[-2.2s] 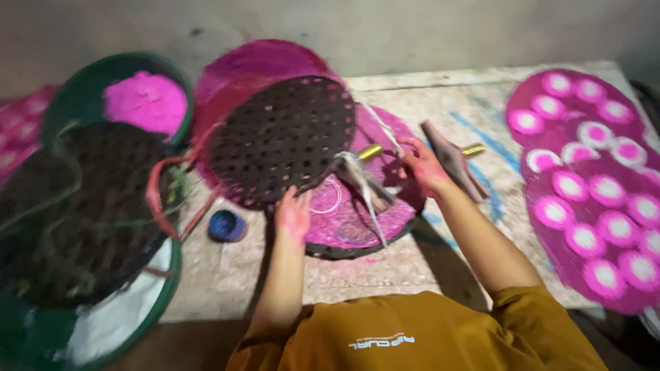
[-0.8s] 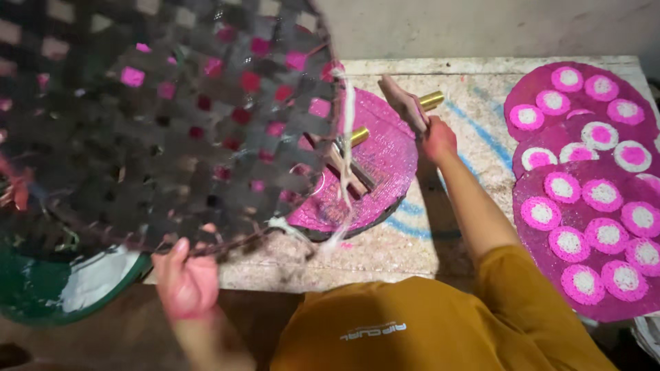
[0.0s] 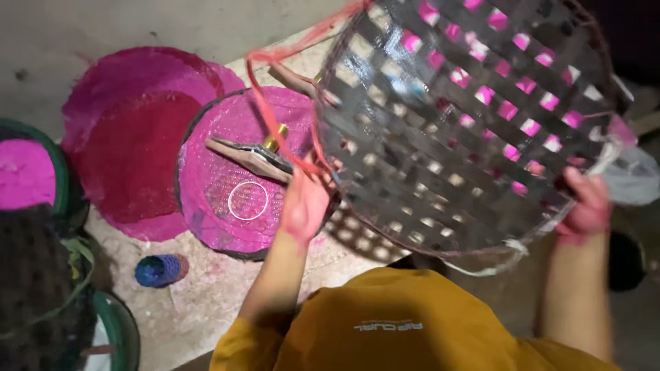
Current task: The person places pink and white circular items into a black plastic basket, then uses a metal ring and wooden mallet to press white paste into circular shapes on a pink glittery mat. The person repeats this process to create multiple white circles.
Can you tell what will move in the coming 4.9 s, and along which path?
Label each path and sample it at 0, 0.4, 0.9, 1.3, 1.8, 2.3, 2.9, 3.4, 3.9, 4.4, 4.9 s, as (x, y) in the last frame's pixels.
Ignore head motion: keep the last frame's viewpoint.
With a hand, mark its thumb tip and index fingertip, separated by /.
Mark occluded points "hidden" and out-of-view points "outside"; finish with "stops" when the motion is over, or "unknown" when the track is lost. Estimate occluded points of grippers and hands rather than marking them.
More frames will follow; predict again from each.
black woven tray with red and white handles: (464, 124) (504, 193) (429, 211) (409, 201) (413, 208) stops
pink mat with white-centred pink rounds: (516, 129) (516, 129) (516, 129) (516, 129) (516, 129) (534, 88) (580, 63) (455, 179) (410, 196) stops
small teal cup: (151, 271) (151, 271) (151, 271) (151, 271) (151, 271) (151, 271) (151, 271) (151, 271) (151, 271) (178, 234) (246, 222)
left hand: (301, 169)/(325, 147) (289, 227)/(286, 214) (301, 324)/(298, 310) (268, 314)/(264, 327) (423, 142)/(418, 130) (466, 78)/(456, 81) (521, 57)/(508, 57) (406, 223)/(400, 227) (332, 251)/(316, 255) (195, 231)/(157, 245) (271, 230)/(205, 225)
right hand: (568, 165)/(554, 143) (597, 160)/(584, 163) (453, 138)/(459, 136) (489, 132)/(499, 110) (605, 88)/(612, 86) (610, 77)/(617, 72) (638, 33)/(643, 29) (474, 112)/(474, 111) (427, 124)/(433, 111) (485, 158)/(486, 150) (406, 173)/(394, 159)

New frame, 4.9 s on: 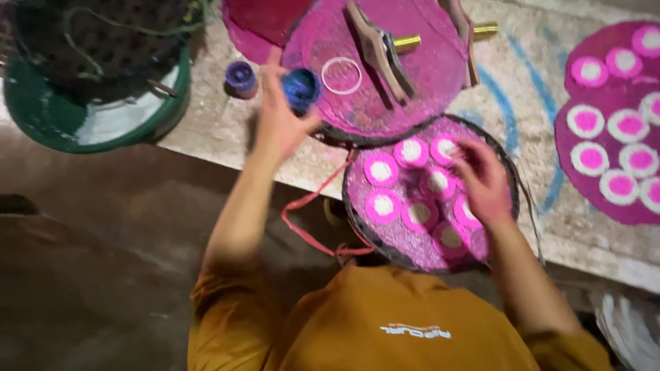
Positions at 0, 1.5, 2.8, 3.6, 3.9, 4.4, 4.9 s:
black woven tray with green handles: (103, 36) hidden (123, 10) (359, 92) (557, 236) (591, 270) (469, 222)
small teal cup: (300, 89) (501, 233) (479, 249) (479, 249) hidden hidden hidden
left hand: (313, 112)/(273, 55) (361, 185)/(343, 159) (112, 72)/(89, 90) (223, 116)/(207, 78) (385, 174)/(394, 161) (356, 122)/(358, 122) (367, 203)/(371, 190)
right hand: (456, 162)/(458, 142) (512, 228)/(513, 221) (388, 199)/(388, 183) (567, 203)/(541, 161) outside outside (567, 232)/(566, 214)

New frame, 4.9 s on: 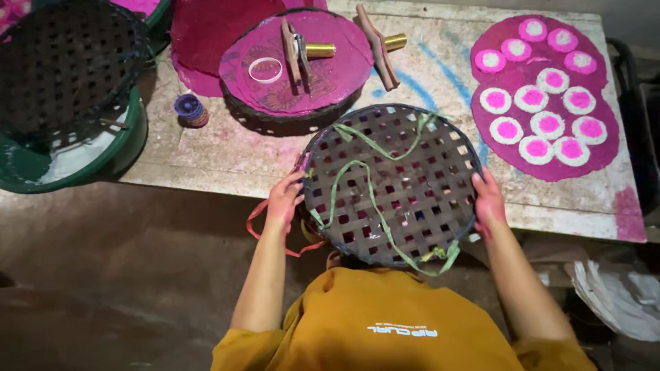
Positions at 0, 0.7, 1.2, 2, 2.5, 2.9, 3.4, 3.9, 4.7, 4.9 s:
black woven tray with green handles: (392, 185) (376, 174) (391, 239) stops
pink mat with pink-centred white rounds: (544, 118) (544, 118) (565, 109) (590, 113) (486, 125) (394, 167) (388, 168) (382, 169) stops
small blue-violet cup: (188, 106) (188, 106) (188, 106) (188, 106) (188, 106) (188, 106) (188, 106) (189, 109) (244, 96) (320, 128)
left hand: (297, 185)/(301, 174) (299, 189)/(290, 175) (428, 138)/(429, 123) (533, 78)/(518, 76) (419, 101)/(409, 106) (323, 176)/(314, 176) (286, 177)/(273, 166) (203, 116)/(166, 109) (249, 112)/(208, 71) (315, 147)/(291, 86)
right hand: (475, 176)/(473, 163) (452, 161)/(454, 150) (590, 143)/(602, 134) outside (581, 70)/(573, 79) (472, 137)/(470, 141) (466, 142)/(469, 139) (465, 153)/(469, 149) (350, 130)/(350, 114) (323, 120)/(321, 113)

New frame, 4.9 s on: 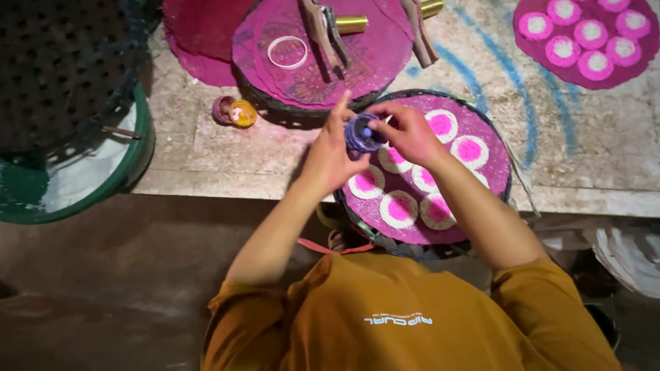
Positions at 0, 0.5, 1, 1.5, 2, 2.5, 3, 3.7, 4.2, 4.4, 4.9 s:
black woven tray with blue string: (62, 67) (62, 67) (62, 67) (62, 67) (65, 69) (131, 42) (485, 186) (441, 184) (435, 173) stops
pink mat with white-centred pink rounds: (586, 33) (586, 33) (586, 33) (586, 33) (586, 33) (586, 33) (586, 33) (586, 33) (586, 33) (586, 33) (614, 30)
small dark purple cup: hidden (411, 220) (509, 134) (499, 162) (499, 162) hidden hidden hidden hidden hidden hidden
left hand: (366, 158)/(341, 91) (407, 237)/(395, 181) (425, 253)/(418, 194) (126, 136)/(92, 139) (70, 128)/(61, 138) (64, 126)/(25, 93) (399, 235)/(373, 201) (391, 249)/(370, 226) (388, 238)/(366, 218) (382, 231)/(359, 222) (580, 165)/(570, 143)
right hand: (371, 126)/(368, 117) (383, 120)/(383, 113) (514, 127)/(515, 122) (526, 151)/(529, 143) (517, 167)/(515, 157) (490, 132)/(491, 118) (585, 193)/(593, 171) (526, 170)/(534, 152) (526, 165)/(535, 148) (555, 148)/(562, 134) (616, 83)/(614, 81)

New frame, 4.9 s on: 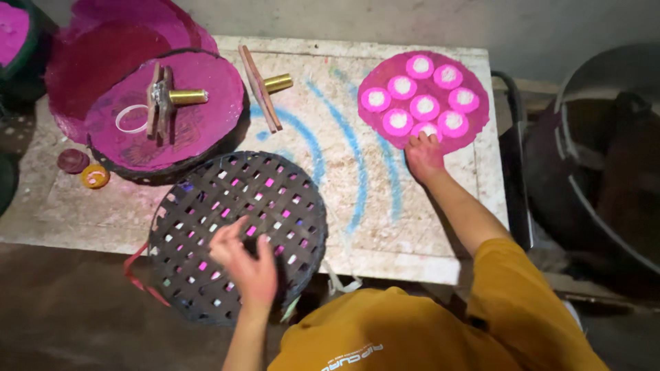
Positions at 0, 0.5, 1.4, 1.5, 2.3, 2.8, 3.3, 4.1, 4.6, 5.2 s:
pink mat with white-centred pink rounds: (424, 103) (432, 170) (402, 177) (370, 181) (239, 222) stops
small orange cup: (95, 176) (95, 176) (95, 176) (95, 176) (95, 176) (95, 176) (95, 176) (125, 206) (150, 231) (153, 225)
small magenta cup: (72, 160) (72, 160) (72, 160) (72, 160) (72, 160) (72, 160) (78, 151) (106, 193) (220, 170) (254, 147)
left hand: (264, 238)/(242, 219) (372, 180)/(365, 162) (335, 146)/(331, 144) (290, 156)/(284, 154) (147, 238)/(136, 233) (123, 229)/(100, 216) (80, 155)/(45, 148) (97, 208)/(75, 169) (138, 248)/(102, 197) (141, 248)/(111, 205)
right hand: (410, 152)/(409, 150) (459, 214)/(461, 206) (468, 157)/(469, 160) (434, 151)/(434, 155) (293, 201)/(297, 195) (286, 212)/(291, 190) (243, 238)/(249, 227) (138, 229)/(144, 210) (217, 164)/(218, 161) (275, 193)/(279, 190)

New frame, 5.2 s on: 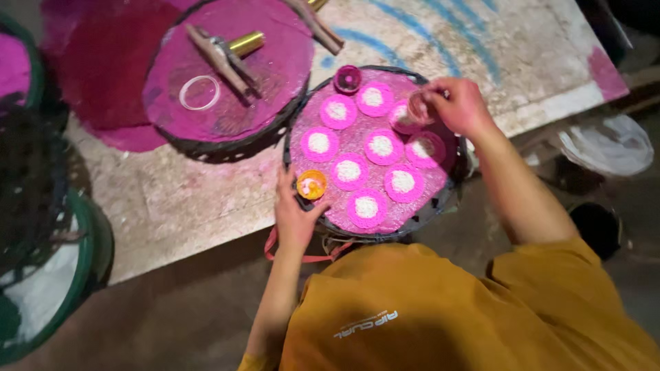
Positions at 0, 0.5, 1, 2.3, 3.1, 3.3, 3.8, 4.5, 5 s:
black woven tray with red and white handles: hidden (375, 178) (381, 171) (410, 150) (479, 18) (477, 22) (440, 37) stops
black woven tray with blue string: (373, 155) (373, 155) (373, 155) (417, 138) (473, 11) (470, 17) (491, 9) stops
pink mat with white-centred pink rounds: (371, 149) (371, 149) (371, 149) (418, 131) (474, 3) (471, 9) outside stops
small orange cup: (311, 185) (326, 178) (326, 178) (364, 155) (439, 1) (436, 6) outside stops
small magenta cup: (348, 79) (348, 79) (348, 79) (424, 41) outside outside outside hidden hidden
small reddish-brown cup: (421, 106) (455, 174) (455, 174) (527, 136) outside outside outside hidden hidden
black tray lined with pink glittery mats: (229, 72) (229, 72) (229, 72) (229, 72) (229, 72) (229, 72) (229, 72) (263, 58) (278, 92)
left hand: (329, 202)/(289, 169) (306, 235)/(301, 232) (292, 221)/(267, 227) (360, 116)/(366, 82) outside outside (349, 118)/(349, 122) (226, 120)/(235, 106) (252, 163)/(258, 150)
right hand: (430, 98)/(429, 95) (493, 156)/(492, 159) (479, 154)/(492, 149) outside outside outside outside (323, 71)/(311, 67) (345, 96)/(335, 96)

